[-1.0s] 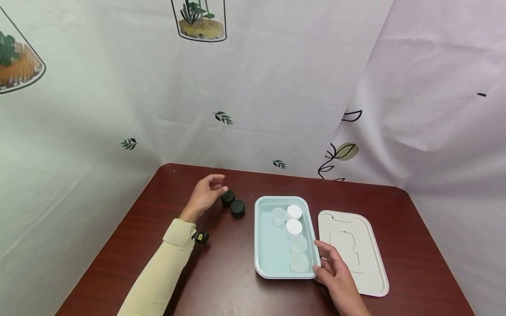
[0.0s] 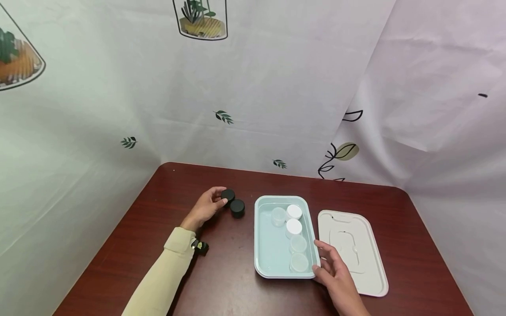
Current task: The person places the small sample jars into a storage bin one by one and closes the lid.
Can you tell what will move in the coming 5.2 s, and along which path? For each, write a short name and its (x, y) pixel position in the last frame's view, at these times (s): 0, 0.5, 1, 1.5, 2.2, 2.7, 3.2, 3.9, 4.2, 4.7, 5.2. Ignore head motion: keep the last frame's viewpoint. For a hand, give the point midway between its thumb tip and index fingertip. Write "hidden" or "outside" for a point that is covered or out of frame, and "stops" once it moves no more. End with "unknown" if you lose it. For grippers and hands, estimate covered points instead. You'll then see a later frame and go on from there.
small black-lidded sample jar: (229, 196) (225, 194) (225, 189) (254, 193) (280, 224) (281, 228) (283, 230) (278, 230) stops
left hand: (221, 196) (217, 192) (217, 187) (248, 192) (277, 224) (274, 229) (273, 230) (274, 230) (271, 222) (253, 196) (234, 196)

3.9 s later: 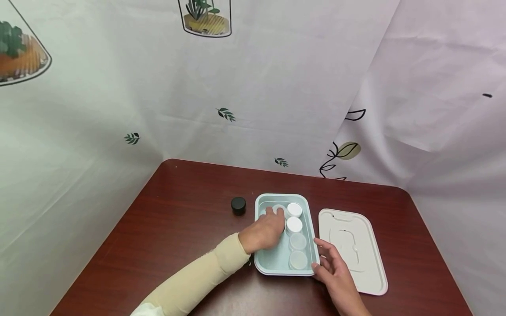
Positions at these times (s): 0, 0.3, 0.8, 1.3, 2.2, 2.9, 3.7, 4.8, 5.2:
small black-lidded sample jar: (239, 205) (239, 205) (239, 205) (239, 205) (239, 205) (243, 200) (273, 218) (281, 239) (282, 243)
left hand: (275, 228) (272, 220) (255, 194) (235, 193) (235, 204) (239, 199) (270, 219) (277, 245) (277, 247)

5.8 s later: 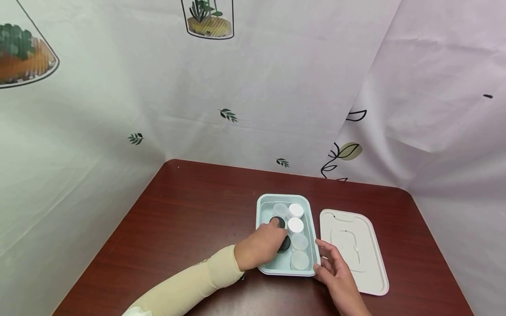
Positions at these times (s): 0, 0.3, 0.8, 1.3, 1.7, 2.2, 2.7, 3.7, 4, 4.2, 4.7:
white plastic bin lid: (354, 250) (354, 250) (354, 250) (354, 250) (354, 250) (354, 250) (354, 250) (376, 249) (364, 238) (351, 232) (324, 220)
left hand: (276, 243) (277, 242) (278, 238) (320, 252) (341, 262) (337, 261) (327, 259) (343, 262) (328, 253) (313, 248) (286, 238)
right hand: (312, 256) (312, 256) (312, 256) (338, 254) (382, 257) (390, 264) (389, 269) (417, 270) (406, 257) (389, 240) (357, 194)

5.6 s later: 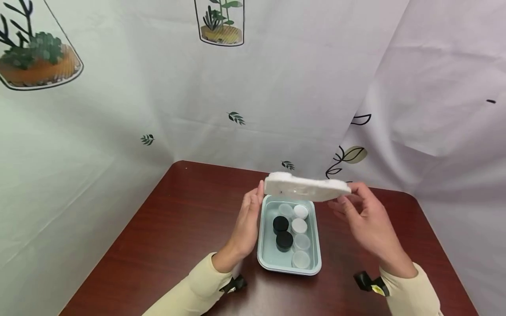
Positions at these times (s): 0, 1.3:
white plastic bin lid: (307, 187) (290, 229)
left hand: (256, 189) (264, 228)
right hand: (338, 197) (305, 234)

